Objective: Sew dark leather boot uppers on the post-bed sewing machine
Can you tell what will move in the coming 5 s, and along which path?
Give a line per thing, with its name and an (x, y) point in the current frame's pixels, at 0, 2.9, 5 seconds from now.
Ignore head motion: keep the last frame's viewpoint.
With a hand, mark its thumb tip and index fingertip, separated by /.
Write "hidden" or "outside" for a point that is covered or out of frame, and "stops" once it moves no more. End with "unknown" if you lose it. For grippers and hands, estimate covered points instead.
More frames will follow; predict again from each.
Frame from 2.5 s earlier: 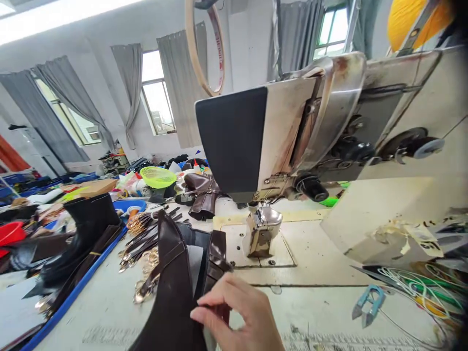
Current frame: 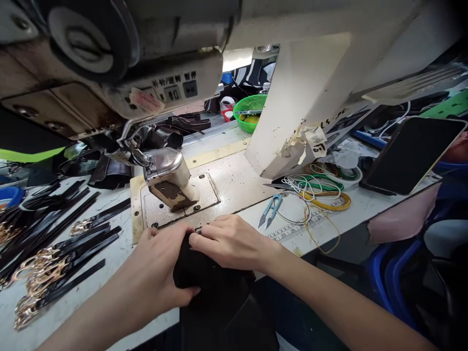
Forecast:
dark leather boot upper: (216, 302) hidden (155, 173)
left hand: (192, 284)/(198, 244) (90, 208)/(84, 197) (135, 152)/(132, 179)
right hand: (197, 243)/(194, 244) (253, 168)/(251, 167) (164, 176)/(144, 178)

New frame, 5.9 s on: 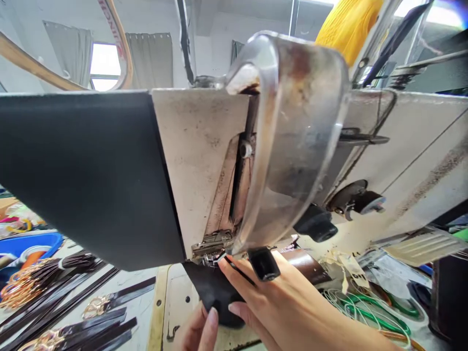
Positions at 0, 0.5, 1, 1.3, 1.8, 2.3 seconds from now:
dark leather boot upper: (223, 291) (219, 301) (221, 303) (219, 299) (225, 303) (226, 304)

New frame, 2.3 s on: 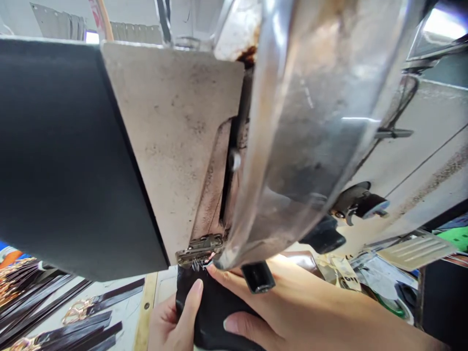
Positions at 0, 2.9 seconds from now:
dark leather boot upper: (216, 312) (194, 316)
right hand: (219, 301)/(207, 266) outside

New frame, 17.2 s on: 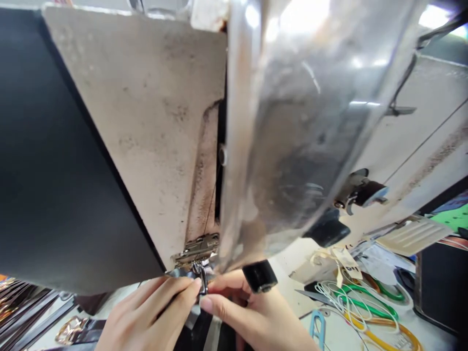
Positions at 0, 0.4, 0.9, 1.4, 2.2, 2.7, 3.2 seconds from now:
dark leather boot upper: (205, 330) (203, 336) (206, 336) (205, 340) (201, 333) (206, 326) (215, 319)
right hand: (199, 304)/(201, 306) (204, 303)/(205, 304) (208, 290)/(204, 303) (200, 286)/(204, 294) (216, 287)/(198, 278) (221, 290)/(205, 289) unknown

